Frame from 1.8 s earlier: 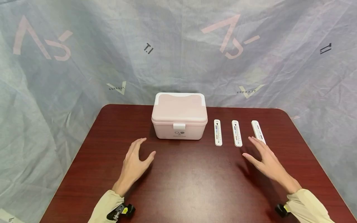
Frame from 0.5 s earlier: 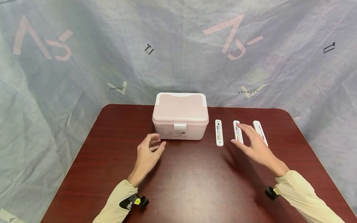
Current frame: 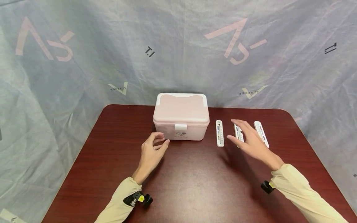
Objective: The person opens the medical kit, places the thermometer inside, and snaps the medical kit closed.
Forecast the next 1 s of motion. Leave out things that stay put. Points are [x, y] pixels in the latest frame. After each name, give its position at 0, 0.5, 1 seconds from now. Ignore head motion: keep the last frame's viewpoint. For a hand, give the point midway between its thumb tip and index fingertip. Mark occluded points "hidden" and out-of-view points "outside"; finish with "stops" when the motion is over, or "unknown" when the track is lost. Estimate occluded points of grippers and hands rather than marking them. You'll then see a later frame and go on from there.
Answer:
right hand: [230, 129] [226, 125] [223, 124]

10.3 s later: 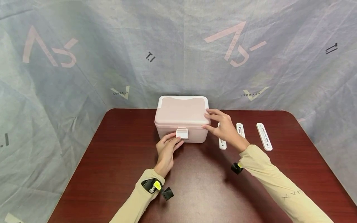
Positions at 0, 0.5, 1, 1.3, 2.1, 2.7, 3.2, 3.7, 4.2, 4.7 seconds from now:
left hand: [179, 136] [179, 136] [173, 136] [166, 133] [159, 120] [160, 120] [160, 121] [160, 119] [160, 117] [159, 115]

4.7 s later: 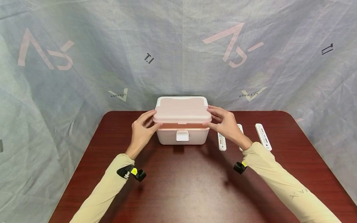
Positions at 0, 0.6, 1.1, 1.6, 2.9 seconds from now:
right hand: [206, 117] [207, 115] [207, 113] [207, 112] [207, 107]

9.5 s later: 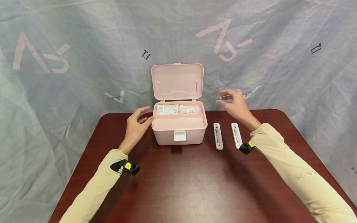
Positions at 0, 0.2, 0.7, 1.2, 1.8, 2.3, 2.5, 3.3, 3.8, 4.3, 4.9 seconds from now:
left hand: [152, 112] [152, 115] [155, 120] [158, 122] stops
right hand: [219, 96] [221, 100] [224, 107] [223, 113] [224, 119] [223, 125] [224, 127] [223, 136] [222, 141] [221, 143] [222, 143]

